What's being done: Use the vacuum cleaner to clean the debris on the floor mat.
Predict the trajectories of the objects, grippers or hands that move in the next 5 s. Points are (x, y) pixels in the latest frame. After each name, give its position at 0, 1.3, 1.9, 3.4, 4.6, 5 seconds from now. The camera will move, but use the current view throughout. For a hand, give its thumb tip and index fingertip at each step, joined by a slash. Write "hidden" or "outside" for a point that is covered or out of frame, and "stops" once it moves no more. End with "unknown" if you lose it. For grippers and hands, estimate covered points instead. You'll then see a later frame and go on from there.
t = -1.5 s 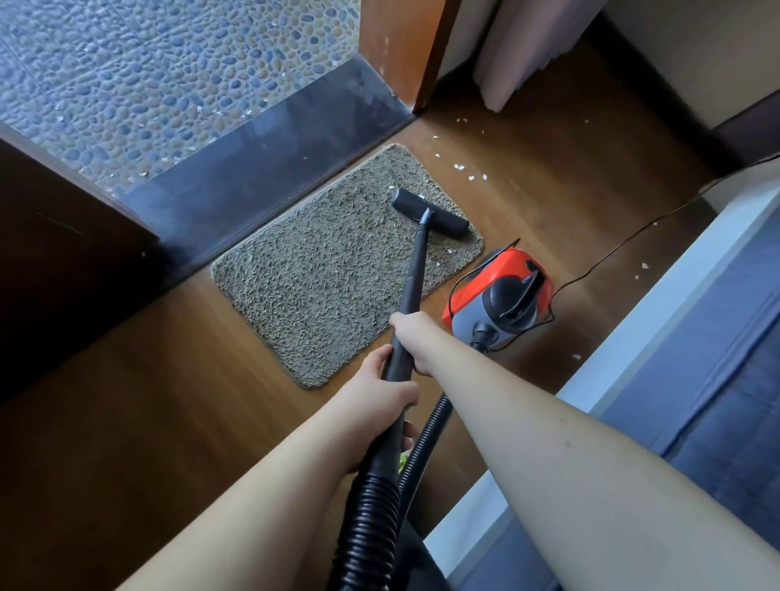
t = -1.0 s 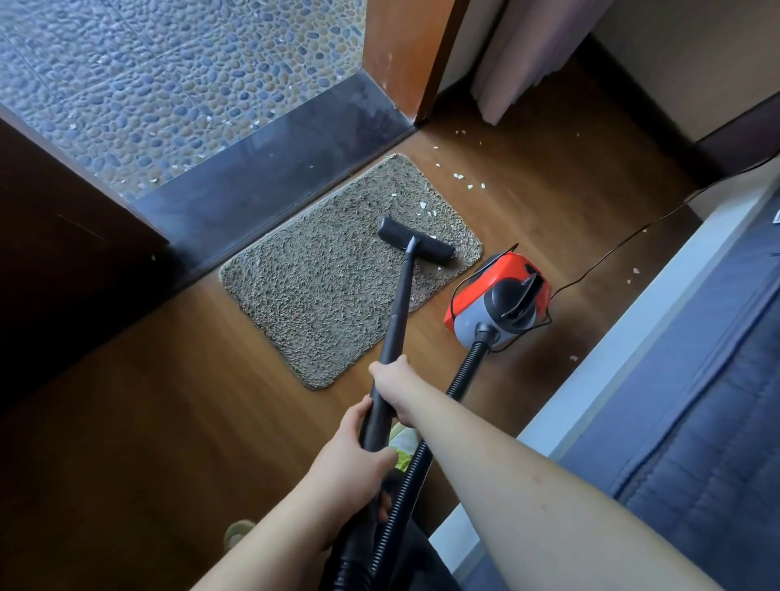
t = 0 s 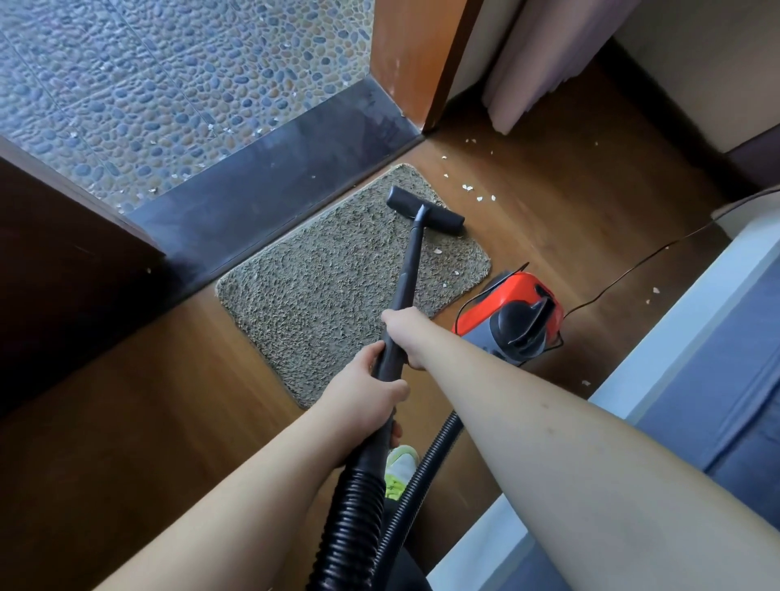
black vacuum wand with floor nozzle: (402, 302) (368, 342) (403, 337) (378, 301) (357, 316) (369, 309)
left hand: (398, 389)/(392, 337) (347, 454)/(346, 389) (393, 436)/(386, 377) (370, 391)/(364, 341) (343, 413)/(340, 362) (368, 406)/(356, 357)
right hand: (379, 311)/(391, 318) (347, 357)/(370, 354) (370, 350)/(392, 349) (354, 317)/(375, 318) (339, 329)/(362, 325) (345, 330)/(373, 326)

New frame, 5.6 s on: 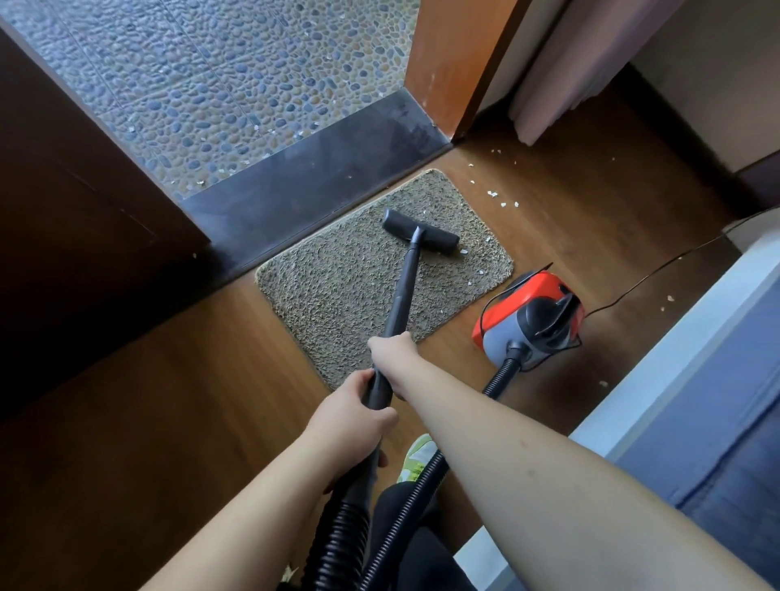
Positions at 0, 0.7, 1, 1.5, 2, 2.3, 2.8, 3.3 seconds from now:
black vacuum wand with floor nozzle: (396, 327) (435, 334) (444, 346) (424, 361) (394, 377) (425, 341) (409, 352) (374, 367)
left hand: (388, 415)/(385, 367) (428, 423)/(419, 372) (441, 433)/(429, 380) (419, 460)/(411, 401) (371, 478)/(374, 416) (412, 426)/(409, 377) (388, 446)/(386, 390) (345, 469)/(350, 406)
right hand: (371, 343)/(389, 339) (410, 348)/(429, 345) (418, 358)/(433, 357) (396, 371)/(412, 369) (374, 386)/(390, 384) (398, 354)/(416, 350) (382, 364)/(406, 360) (352, 381)/(379, 376)

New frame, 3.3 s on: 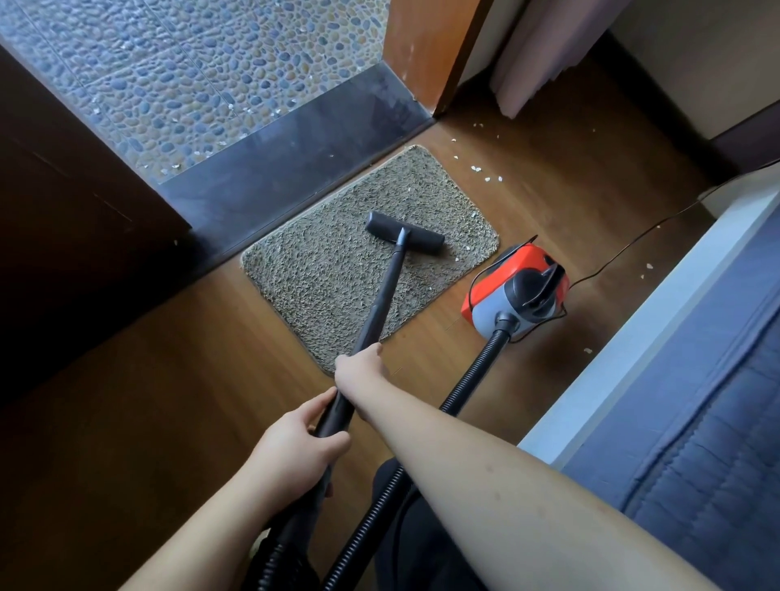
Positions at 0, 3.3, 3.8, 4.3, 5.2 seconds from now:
black vacuum wand with floor nozzle: (368, 341) (472, 314) (475, 312) (452, 349) (469, 255)
left hand: (346, 438)/(347, 379) (460, 390)/(450, 347) (463, 393)/(449, 350) (449, 448)/(434, 395) (462, 318)/(459, 282)

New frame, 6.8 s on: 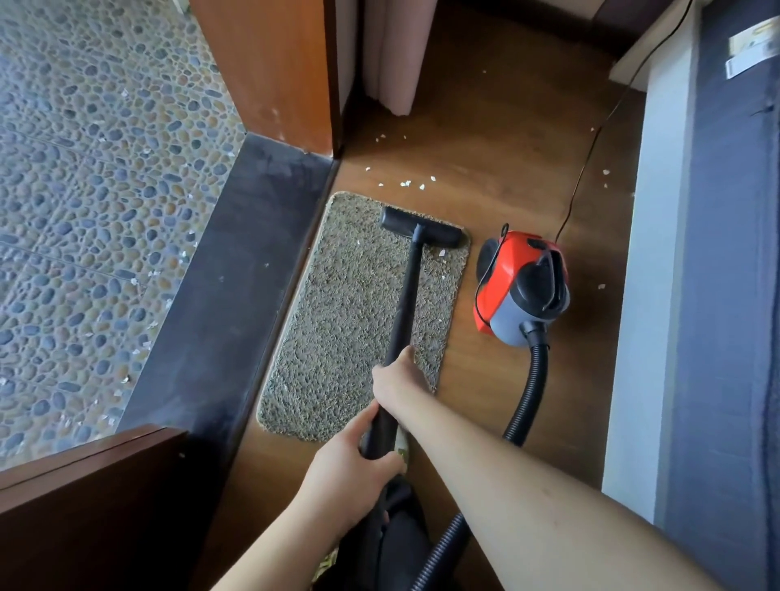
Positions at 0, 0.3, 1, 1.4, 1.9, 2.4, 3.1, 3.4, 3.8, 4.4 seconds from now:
black vacuum wand with floor nozzle: (400, 339) (397, 339) (336, 372) (384, 338) (395, 337) (384, 389) (398, 368) (401, 357) (385, 392) (378, 406)
left hand: (399, 454)/(384, 391) (404, 449)/(389, 384) (317, 495)/(320, 426) (367, 437)/(371, 384) (388, 435)/(372, 384) (373, 508)/(357, 449) (389, 469)/(376, 413) (387, 456)/(377, 402) (357, 513)/(355, 445) (353, 537)/(348, 464)
right hand: (383, 366)/(415, 345) (384, 362)/(411, 346) (329, 387)/(363, 366) (370, 358)/(400, 343) (378, 357)/(410, 341) (365, 408)/(400, 387) (381, 382)/(411, 361) (383, 371)/(411, 353) (366, 410)/(403, 388) (359, 421)/(391, 406)

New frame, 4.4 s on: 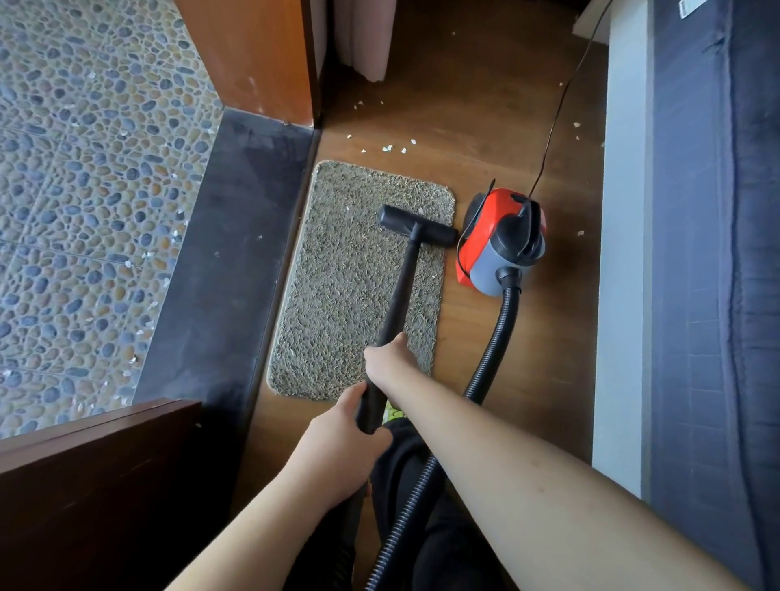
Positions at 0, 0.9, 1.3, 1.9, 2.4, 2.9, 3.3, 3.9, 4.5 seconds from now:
black vacuum wand with floor nozzle: (391, 329) (384, 331) (379, 349) (413, 284) (419, 286) (441, 302) (451, 303) (415, 339) (410, 339)
left hand: (385, 427)/(371, 375) (378, 431)/(364, 374) (383, 466)/(365, 398) (431, 372)/(402, 322) (425, 381)/(405, 326) (460, 400)/(435, 336) (461, 397)/(438, 337) (413, 448)/(417, 383) (417, 448)/(403, 381)
right hand: (374, 349)/(401, 337) (363, 347)/(392, 337) (364, 371)/(394, 351) (397, 304)/(413, 295) (403, 309)/(430, 294) (418, 324)/(441, 317) (431, 322)/(456, 310) (398, 355)/(430, 335) (394, 360)/(419, 344)

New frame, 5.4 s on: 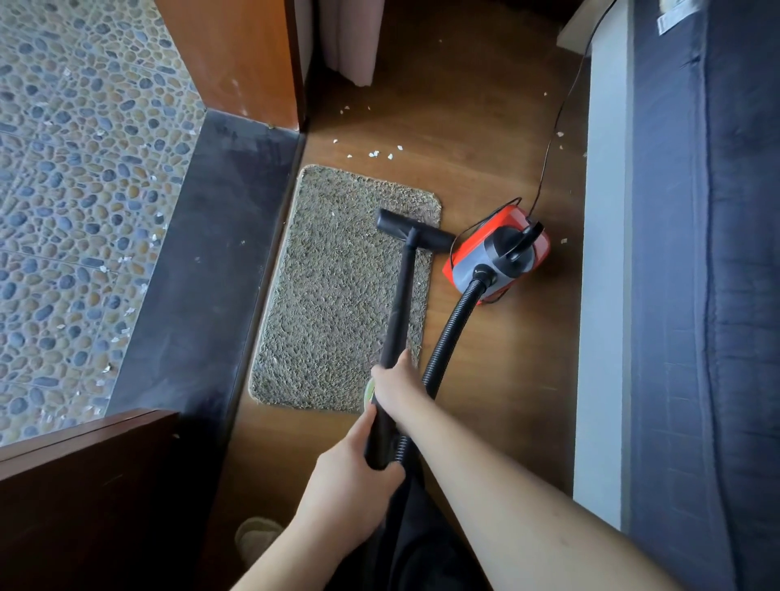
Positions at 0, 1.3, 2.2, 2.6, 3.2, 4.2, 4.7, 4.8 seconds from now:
black vacuum wand with floor nozzle: (394, 346) (391, 316) (392, 305) (355, 322) (386, 342) (373, 352) (357, 395) (356, 416)
left hand: (400, 462)/(379, 388) (408, 411)/(387, 355) (407, 399)/(383, 347) (368, 431)/(341, 370) (399, 449)/(374, 384) (389, 473)/(360, 408) (360, 539)/(341, 459) (351, 572)/(337, 480)
right hand: (376, 366)/(407, 348) (377, 335)/(399, 319) (378, 327)/(401, 311) (340, 343)/(369, 321) (371, 365)/(401, 343) (357, 380)/(387, 355) (346, 418)/(380, 390) (339, 439)/(368, 415)

